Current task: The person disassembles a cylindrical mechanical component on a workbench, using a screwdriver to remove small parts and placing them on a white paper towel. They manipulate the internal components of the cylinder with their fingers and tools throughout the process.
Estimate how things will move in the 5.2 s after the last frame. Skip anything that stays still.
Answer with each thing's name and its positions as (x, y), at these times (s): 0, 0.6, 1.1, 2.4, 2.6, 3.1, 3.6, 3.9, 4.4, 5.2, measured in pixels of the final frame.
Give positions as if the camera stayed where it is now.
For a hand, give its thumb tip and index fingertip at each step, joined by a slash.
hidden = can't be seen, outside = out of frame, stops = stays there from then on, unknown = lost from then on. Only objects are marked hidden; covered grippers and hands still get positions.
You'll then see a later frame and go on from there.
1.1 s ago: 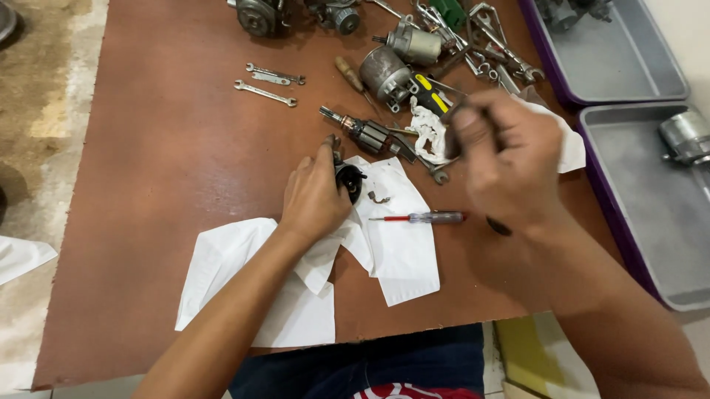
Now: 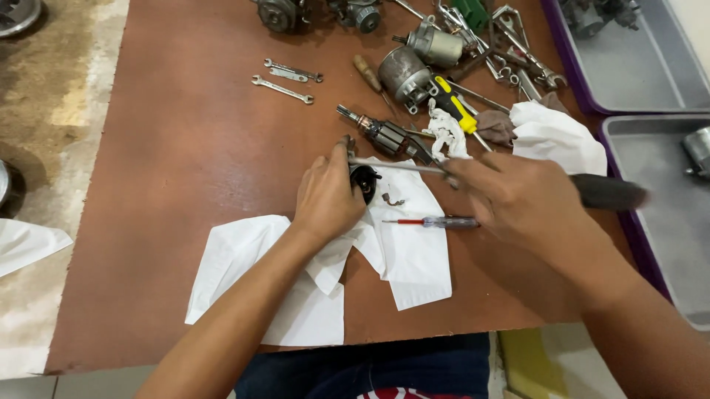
long screwdriver with red and black handle: (532, 184) (572, 211) (571, 221) (556, 244) (559, 243) (550, 243) (537, 242) (541, 236) (502, 174) (558, 115)
right hand: (468, 169)/(454, 165) (476, 198)/(475, 191) (474, 207)/(466, 183) (471, 211)/(463, 189) (464, 218)/(456, 210) (457, 214)/(456, 218) (454, 213)/(446, 211) (446, 218)/(449, 221) (457, 147)/(460, 153) (546, 113)/(554, 105)

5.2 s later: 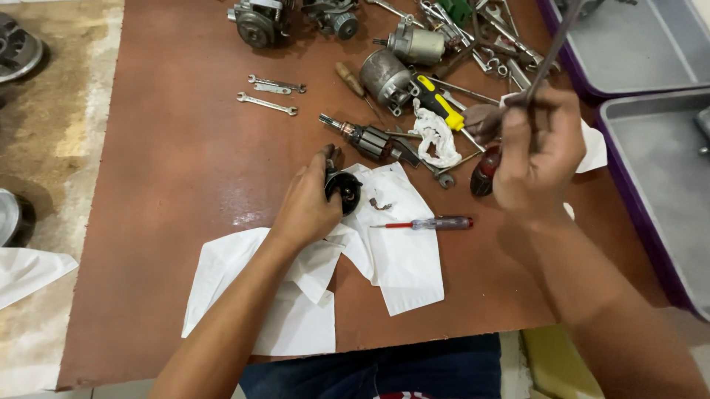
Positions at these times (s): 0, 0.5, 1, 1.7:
long screwdriver with red and black handle: (521, 109) (507, 167) (508, 233) (533, 217)
right hand: (508, 108)/(517, 99) (522, 211)/(514, 187) (562, 272)/(510, 227) (581, 233)/(549, 196)

